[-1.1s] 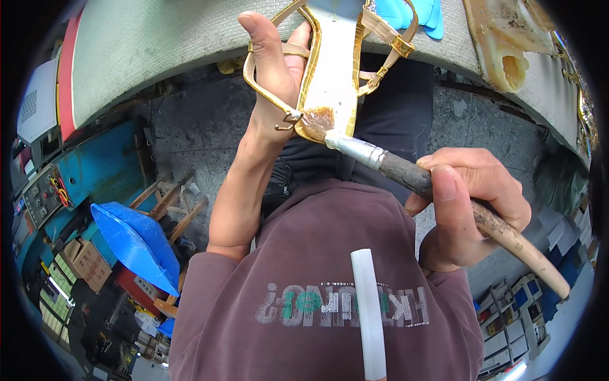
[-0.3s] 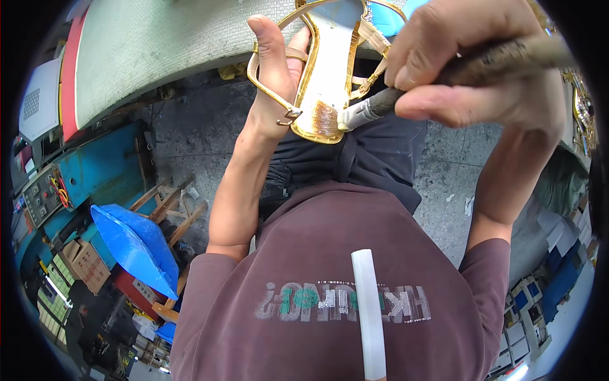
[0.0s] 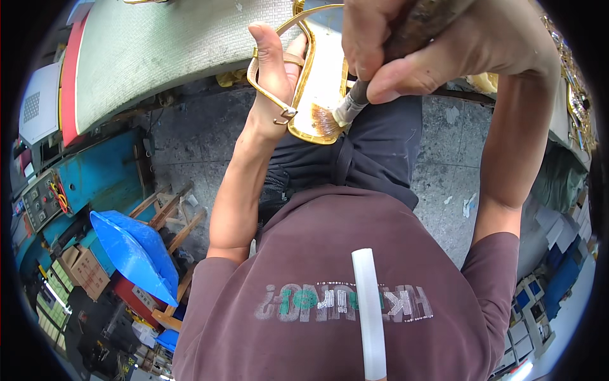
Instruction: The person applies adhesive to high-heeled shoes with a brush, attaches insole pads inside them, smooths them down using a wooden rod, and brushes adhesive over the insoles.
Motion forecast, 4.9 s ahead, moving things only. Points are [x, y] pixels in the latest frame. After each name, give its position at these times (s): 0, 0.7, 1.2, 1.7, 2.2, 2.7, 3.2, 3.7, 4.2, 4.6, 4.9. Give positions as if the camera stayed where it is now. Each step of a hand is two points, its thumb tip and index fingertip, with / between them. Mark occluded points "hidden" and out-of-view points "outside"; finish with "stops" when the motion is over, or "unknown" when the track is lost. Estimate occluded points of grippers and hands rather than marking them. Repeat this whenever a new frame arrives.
gold high-heeled shoe: [324, 57] [309, 49] [312, 39] [312, 53] [311, 58] [306, 44] [308, 34] [313, 45] [309, 56] [317, 55] [311, 51]
wooden-handled glue brush: [409, 38] [499, 142] [366, 108] [400, 119] [409, 141] hidden outside [398, 37] [365, 38] [348, 98] [337, 104]
blue insole pad: [413, 3] [413, 3] [413, 3] [413, 3] [413, 3] [413, 3] [415, 6] [324, 117] [326, 63] [323, 63] [321, 68]
left hand: [244, 23]/[335, 27] [227, 54]/[322, 33] [274, 58]/[326, 26] [247, 72]/[306, 31] [231, 66]/[316, 36] [227, 53]/[317, 29] [290, 43]/[341, 52] [287, 51]/[345, 48] [332, 96]/[351, 75] [338, 115]/[345, 72] [327, 108]/[330, 69]
right hand: [388, 96]/[377, 80] [523, 275]/[518, 172] [331, 61]/[343, 47] [356, 78]/[367, 70] [377, 109]/[387, 101] [579, 157]/[579, 129] outside [334, 102]/[325, 83] [336, 61]/[342, 45] [336, 71]/[339, 52] [346, 93]/[336, 63]

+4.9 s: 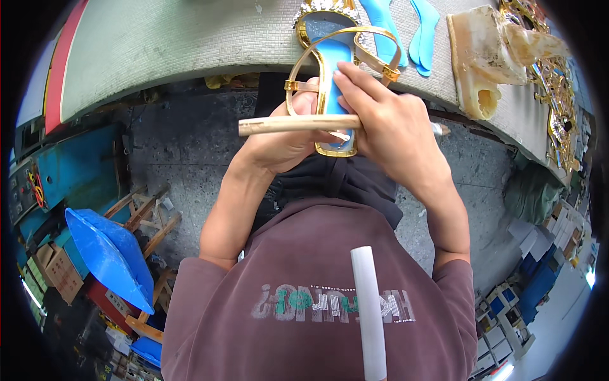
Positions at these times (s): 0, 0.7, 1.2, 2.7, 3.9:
gold high-heeled shoe: [329, 69] [326, 62] [329, 60] [341, 78] [420, 20]
wooden-handled glue brush: [344, 122] [403, 92] [535, 167] [396, 145] hidden
blue insole pad: [335, 86] [332, 83] [323, 82] [339, 98] [432, 61]
left hand: [339, 126]/[342, 88] [339, 135]/[346, 88] [318, 102]/[334, 88] [285, 90]/[322, 49] [391, 142]/[373, 24]
right hand: [353, 113]/[349, 83] [403, 121]/[381, 74] [536, 145]/[526, 139] [373, 82]/[379, 91] [466, 176]/[499, 140]

